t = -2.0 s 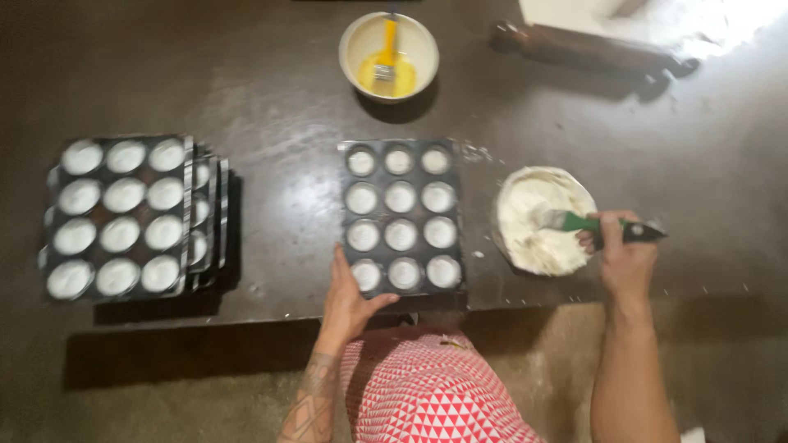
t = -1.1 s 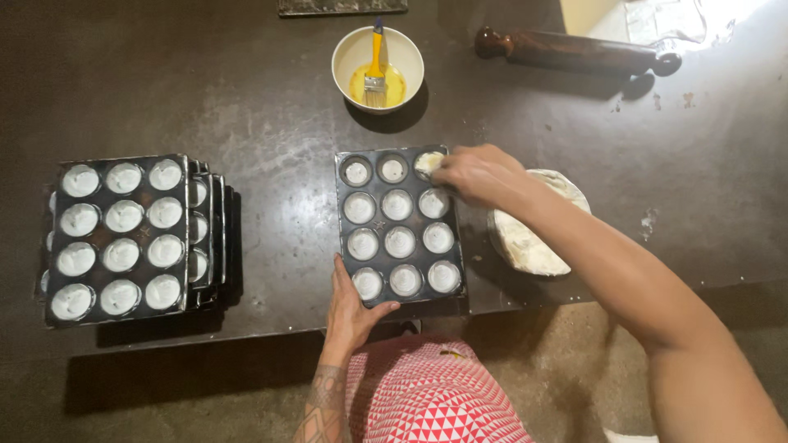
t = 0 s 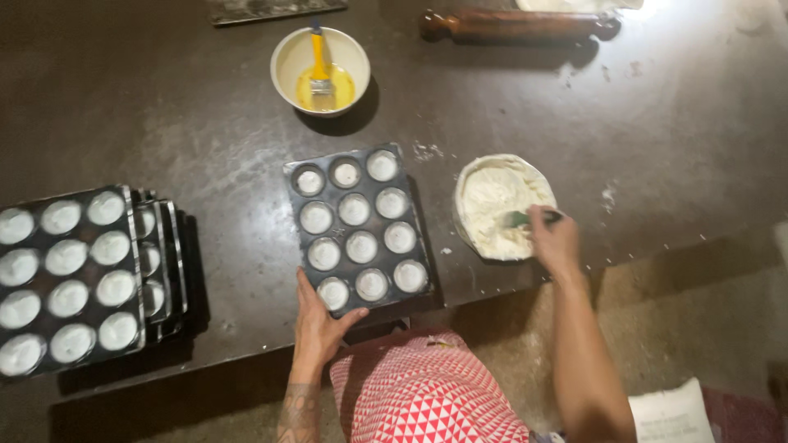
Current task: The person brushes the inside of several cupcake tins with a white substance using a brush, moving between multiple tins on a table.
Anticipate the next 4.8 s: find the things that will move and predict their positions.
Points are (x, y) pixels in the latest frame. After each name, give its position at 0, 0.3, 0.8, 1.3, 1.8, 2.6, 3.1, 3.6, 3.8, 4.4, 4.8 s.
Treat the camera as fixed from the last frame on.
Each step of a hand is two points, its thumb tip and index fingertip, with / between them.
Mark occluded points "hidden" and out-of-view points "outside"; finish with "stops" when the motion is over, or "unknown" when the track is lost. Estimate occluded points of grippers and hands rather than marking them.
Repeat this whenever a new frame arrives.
green-handled pastry brush: (529, 219) (432, 203) (338, 146) (550, 196) (524, 200) (318, 154) (435, 260) (430, 267) (467, 244) (449, 233) (441, 264)
dark twelve-cup cupcake tin: (357, 229) (359, 229) (358, 228) (358, 228) (357, 226) (357, 227) (359, 228) (354, 223) (349, 208) (84, 249) (107, 230)
left hand: (366, 311)/(294, 267) (366, 312)/(294, 269) (365, 309)/(292, 268) (363, 311)/(295, 268) (362, 309)/(293, 266) (363, 312)/(291, 269) (361, 316)/(305, 289) (311, 303)/(303, 283) (301, 299)/(295, 279) (177, 295)/(144, 290) (195, 267)/(187, 262)
right hand: (530, 207)/(525, 214) (448, 227)/(431, 205) (326, 134)/(343, 141) (564, 183)/(548, 185) (533, 190)/(525, 190) (310, 131)/(316, 145) (466, 256)/(442, 251) (467, 264)/(436, 261) (507, 253)/(479, 241) (487, 242)/(462, 239) (470, 271)/(454, 258)

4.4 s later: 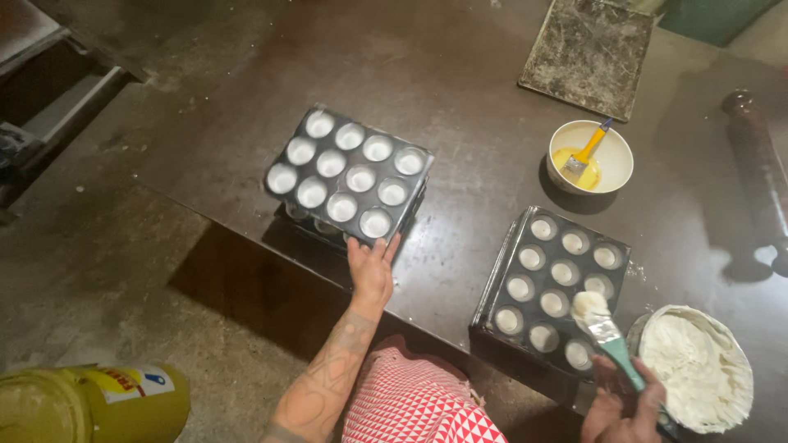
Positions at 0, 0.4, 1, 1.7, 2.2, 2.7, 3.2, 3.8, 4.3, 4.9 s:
green-handled pastry brush: (622, 357) (596, 377) (659, 422) outside outside outside outside outside outside (715, 423)
dark twelve-cup cupcake tin: (346, 172) (354, 166) (371, 176) stops
dark twelve-cup cupcake tin: (560, 288) (560, 288) (560, 288) (560, 288) (560, 288) (560, 288) (560, 288) (560, 288) (560, 288) (523, 288)
left hand: (383, 241)/(365, 222) (398, 231)/(388, 224) (499, 434)/(525, 429) (504, 437)/(514, 427) (507, 439)/(517, 428) outside/(518, 439) outside outside outside (512, 363)/(481, 289)
right hand: (663, 392)/(631, 371) (629, 405)/(611, 381) outside/(674, 424) outside outside outside outside outside outside (722, 414)/(719, 418)

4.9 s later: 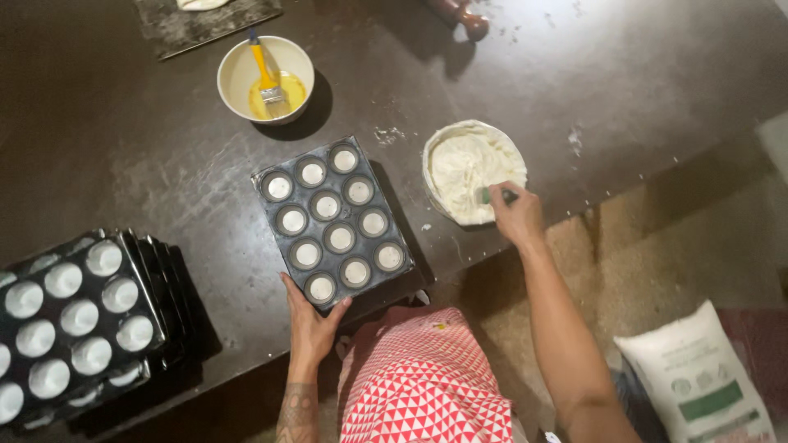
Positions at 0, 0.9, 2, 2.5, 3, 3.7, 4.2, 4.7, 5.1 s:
green-handled pastry brush: (496, 196) (390, 242) (374, 281) (386, 262) (493, 184) (330, 288) (394, 253) (496, 182) (405, 221)
dark twelve-cup cupcake tin: (334, 221) (345, 228) (355, 228) (356, 229) (349, 235) (364, 224) (362, 224) (343, 234) (350, 233)
right hand: (493, 187)/(498, 188) (376, 253)/(383, 251) (407, 308)/(374, 294) (407, 244)/(389, 254) (489, 180)/(491, 182) (350, 319)/(343, 310) (422, 242)/(403, 248) (495, 169)/(495, 177) (426, 231)/(415, 217)

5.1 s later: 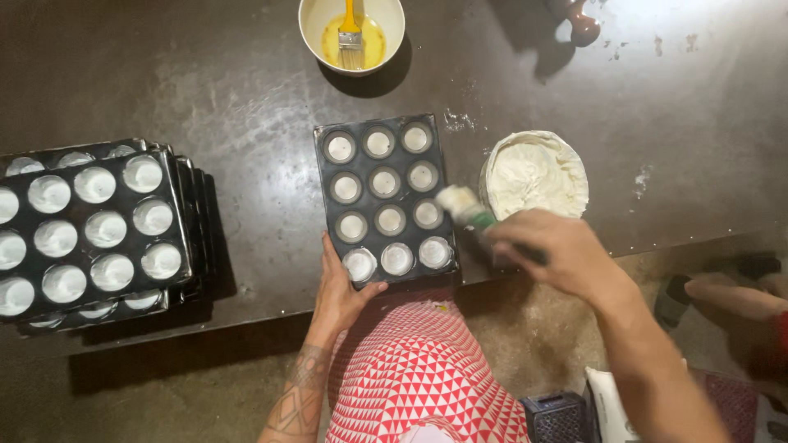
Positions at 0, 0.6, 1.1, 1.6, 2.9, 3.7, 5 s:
green-handled pastry brush: (489, 225) (462, 205) (588, 201) (467, 227) (564, 192) (343, 231) (588, 194)
right hand: (510, 242)/(501, 224) (487, 191)/(467, 195) (595, 194)/(588, 198) (490, 240)/(482, 223) (569, 182)/(566, 188) (358, 243)/(349, 229) (587, 194)/(581, 196)

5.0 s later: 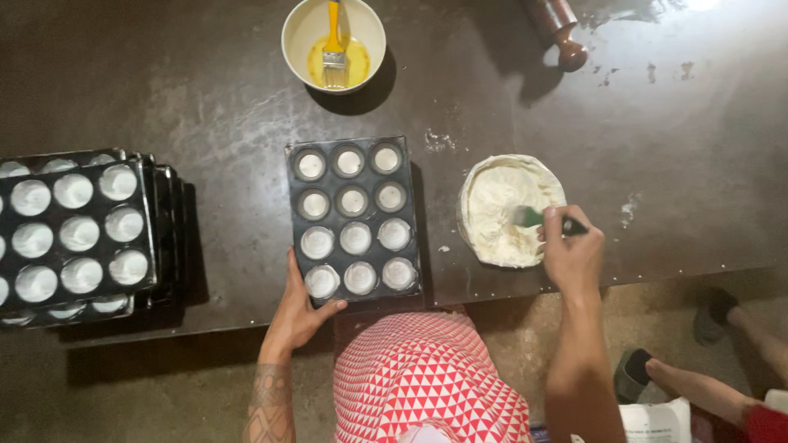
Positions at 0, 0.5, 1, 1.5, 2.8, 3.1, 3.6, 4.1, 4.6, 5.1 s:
green-handled pastry brush: (545, 219) (384, 199) (504, 216) (536, 214) (558, 214) (533, 209) (348, 221) (337, 183) (559, 211) (531, 204)
right hand: (544, 219)/(540, 220) (391, 218)/(382, 209) (533, 224)/(512, 212) (537, 203)/(533, 212) (575, 203)/(560, 204) (532, 199)/(533, 204) (388, 247)/(347, 229) (336, 163)/(340, 186) (569, 200)/(559, 206) (531, 197)/(530, 196)

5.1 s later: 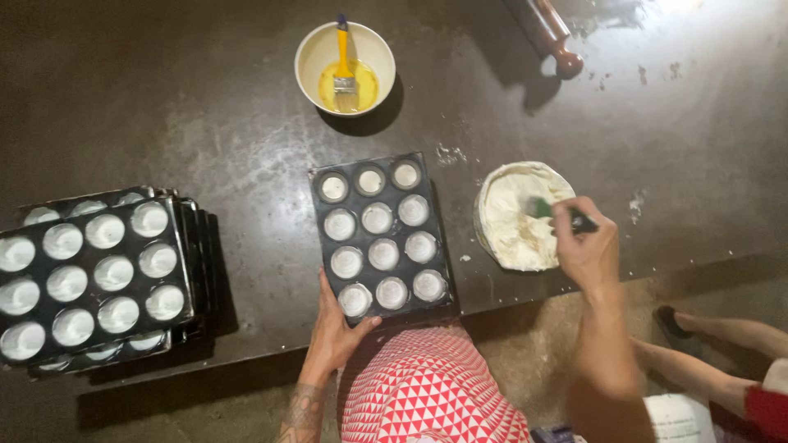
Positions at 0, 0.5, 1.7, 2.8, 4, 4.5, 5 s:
green-handled pastry brush: (558, 213) (407, 178) (549, 205) (569, 210) (325, 163) (462, 239) (454, 264)
dark twelve-cup cupcake tin: (380, 236) (382, 238) (381, 236) (382, 236) (389, 236) (389, 233) (396, 237)
left hand: (378, 319)/(316, 270) (382, 321)/(321, 269) (380, 320)/(317, 269) (381, 322)/(321, 269) (386, 320)/(324, 268) (381, 320)/(327, 268) (376, 315)/(340, 287)
right hand: (558, 206)/(555, 206) (406, 187)/(405, 178) (545, 199)/(543, 200) (577, 198)/(568, 203) (317, 175)/(334, 177) (498, 249)/(471, 236) (477, 266)/(454, 258)

